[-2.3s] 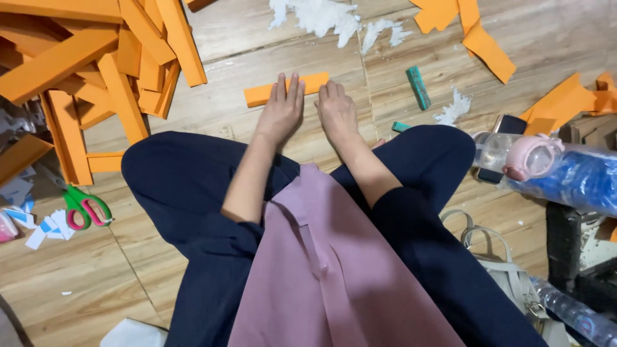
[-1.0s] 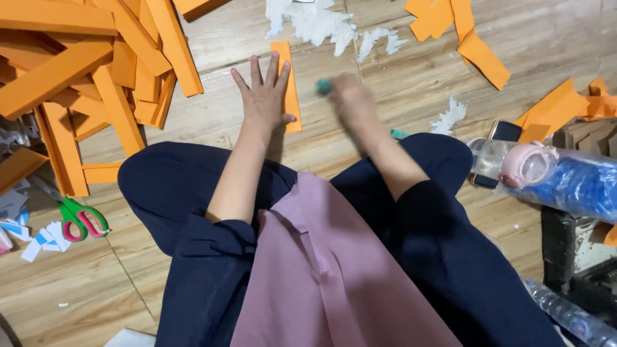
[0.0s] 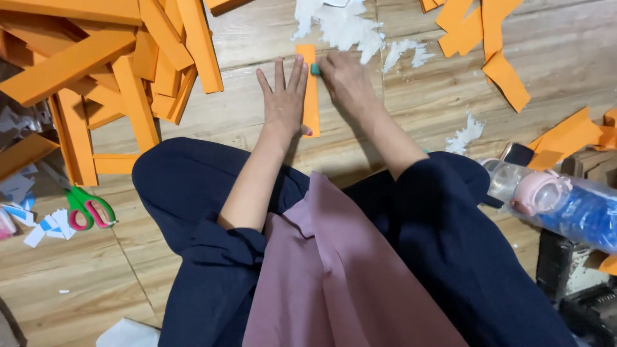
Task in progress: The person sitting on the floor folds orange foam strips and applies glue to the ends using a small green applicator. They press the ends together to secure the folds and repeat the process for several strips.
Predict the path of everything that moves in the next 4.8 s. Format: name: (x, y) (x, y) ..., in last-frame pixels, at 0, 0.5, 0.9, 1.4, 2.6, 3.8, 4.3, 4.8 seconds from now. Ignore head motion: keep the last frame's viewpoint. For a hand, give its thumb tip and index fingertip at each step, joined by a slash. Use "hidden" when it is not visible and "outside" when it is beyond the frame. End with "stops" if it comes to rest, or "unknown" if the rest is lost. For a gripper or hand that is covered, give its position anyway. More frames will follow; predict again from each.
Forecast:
orange foam strip: (309, 91) (308, 88) (306, 91) (307, 90) (280, 105) (125, 54) stops
small green applicator: (320, 70) (327, 154) (321, 127) (315, 35) (331, 148) (432, 96) stops
left hand: (309, 135)/(307, 65) (311, 138)/(307, 67) (311, 136)/(304, 70) (310, 135)/(304, 67) (289, 138)/(280, 94) (209, 1)/outside (228, 1)/outside (258, 11)/(256, 20)
right hand: (320, 68)/(326, 71) (330, 153)/(327, 147) (326, 128)/(323, 120) (317, 37)/(323, 34) (335, 147)/(332, 142) (309, 105)/(322, 67) (309, 102)/(322, 64) (308, 77)/(322, 45)

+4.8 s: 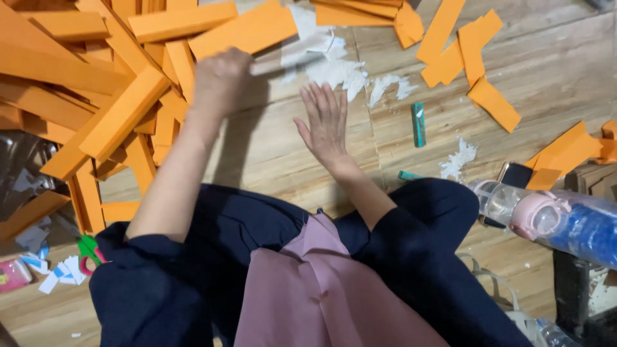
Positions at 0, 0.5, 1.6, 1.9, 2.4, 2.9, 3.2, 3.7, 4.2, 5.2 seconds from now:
orange foam strip: (281, 60) (289, 108) (301, 129) (307, 134) (309, 128) (311, 132) (311, 131) (312, 133) (306, 133) (305, 131)
left hand: (242, 66)/(241, 74) (272, 107)/(268, 111) (276, 141)/(267, 142) (323, 172)/(317, 135) (327, 170)/(318, 131) (336, 172)/(326, 130) (336, 171)/(325, 130) (337, 172)/(323, 129) (304, 152)/(301, 123) (276, 141)/(259, 122)
right hand: (295, 117)/(303, 90) (303, 107)/(299, 107) (301, 134)/(305, 133) (311, 137)/(311, 135) (329, 132)/(332, 129) (331, 129)/(334, 129) (336, 128)/(341, 127) (349, 117)/(355, 122) (322, 137)/(325, 129) (323, 133)/(328, 129)

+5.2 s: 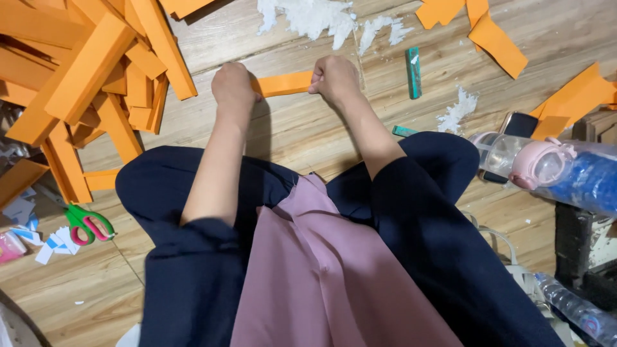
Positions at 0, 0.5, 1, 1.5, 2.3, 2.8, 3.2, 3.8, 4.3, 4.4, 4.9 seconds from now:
orange foam strip: (286, 84) (295, 87) (294, 89) (292, 88) (292, 90) (277, 77) (283, 84) (282, 83) (283, 80) (282, 81) (263, 94)
small green applicator: (414, 73) (414, 73) (414, 73) (414, 73) (414, 73) (414, 73) (414, 73) (302, 110) (270, 16) (273, 32) (324, 118)
left hand: (261, 102)/(241, 82) (327, 136)/(319, 91) (322, 126)/(318, 91) (327, 123)/(325, 88) (312, 112)/(317, 88) (303, 78)/(305, 63) (297, 114)/(290, 70) (296, 125)/(277, 51) (294, 122)/(270, 47) (290, 129)/(269, 48) (287, 127)/(258, 68)
right hand: (310, 90)/(314, 85) (333, 88)/(338, 85) (328, 100)/(331, 85) (329, 87)/(335, 88) (334, 96)/(335, 97) (310, 98)/(322, 103) (308, 109)/(324, 115) (302, 115)/(305, 111) (286, 18)/(280, 14) (287, 32)/(283, 40) (326, 124)/(325, 112)

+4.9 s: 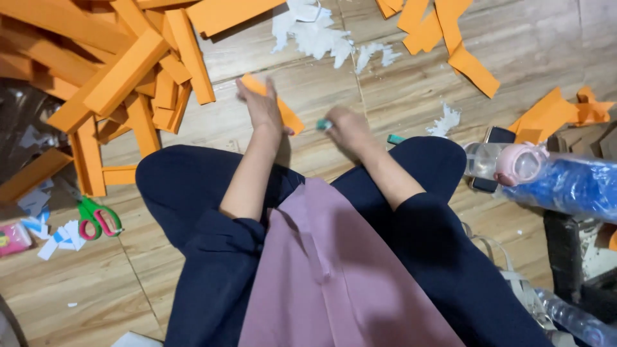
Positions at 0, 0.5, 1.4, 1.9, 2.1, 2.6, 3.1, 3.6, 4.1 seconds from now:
orange foam strip: (273, 104) (246, 79) hidden hidden hidden hidden hidden hidden outside
orange foam strip: (234, 12) (234, 12) (234, 12) outside outside outside outside outside (300, 63)
small green applicator: (326, 124) (388, 101) stops
left hand: (292, 134)/(270, 82) (214, 99)/(220, 99) (203, 24)/(212, 18) (220, 27)/(213, 19) (219, 27)/(210, 19) (218, 28)/(208, 18) (216, 26)/(209, 18) (212, 19)/(210, 20) (258, 92)/(260, 92)
right hand: (327, 131)/(327, 120) (352, 112)/(364, 90) (290, 104)/(296, 73) (290, 105)/(296, 74) (290, 105)/(296, 74) (289, 104)/(295, 74) (289, 104)/(295, 74) (289, 104)/(295, 74) (348, 58)/(310, 76)

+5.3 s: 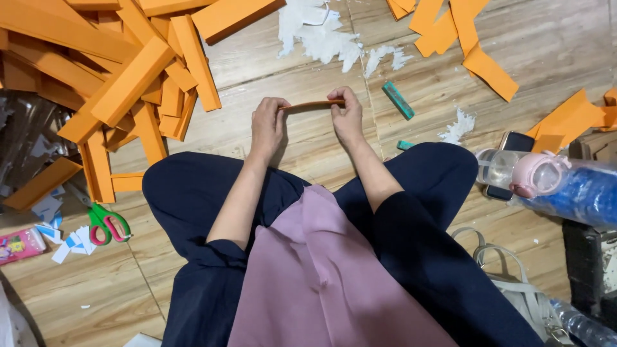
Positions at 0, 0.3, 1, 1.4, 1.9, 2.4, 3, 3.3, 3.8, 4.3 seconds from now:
orange foam strip: (312, 104) (307, 102) (316, 120) (310, 112) stops
left hand: (282, 110)/(289, 106) (284, 115)/(287, 107) (289, 119)/(285, 122) (284, 124)/(281, 129) (286, 125)/(283, 129) (283, 123)/(281, 125) (284, 126)/(269, 123) (333, 153)/(325, 110) (336, 153)/(328, 112) (341, 151)/(334, 109)
right hand: (334, 105)/(330, 96) (298, 129)/(296, 108) (310, 117)/(313, 118) (304, 120)/(313, 123) (305, 119)/(310, 120) (307, 115)/(310, 117) (309, 115)/(315, 112) (322, 111)/(321, 113) (334, 113)/(338, 111) (334, 111)/(338, 110)

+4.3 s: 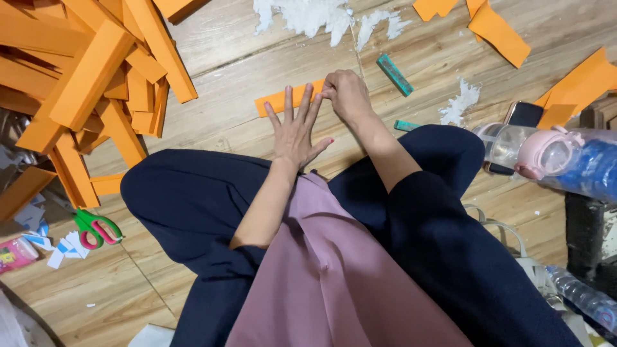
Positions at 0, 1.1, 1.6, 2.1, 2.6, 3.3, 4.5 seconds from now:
orange foam strip: (297, 97) (300, 95) (299, 95) (299, 91) (282, 84) (279, 92) (278, 87)
small green applicator: (394, 74) (394, 74) (394, 74) (394, 74) (394, 74) (344, 72) (292, 133)
left hand: (331, 140)/(321, 94) (327, 141)/(322, 93) (319, 141)/(307, 99) (275, 111)/(270, 105) (297, 108)/(297, 67) (289, 124)/(288, 71) (284, 134)/(272, 58)
right hand: (322, 94)/(327, 92) (324, 105)/(324, 86) (310, 135)/(331, 95) (319, 110)/(332, 89) (294, 118)/(295, 123) (348, 85)/(343, 72) (298, 135)/(299, 132)

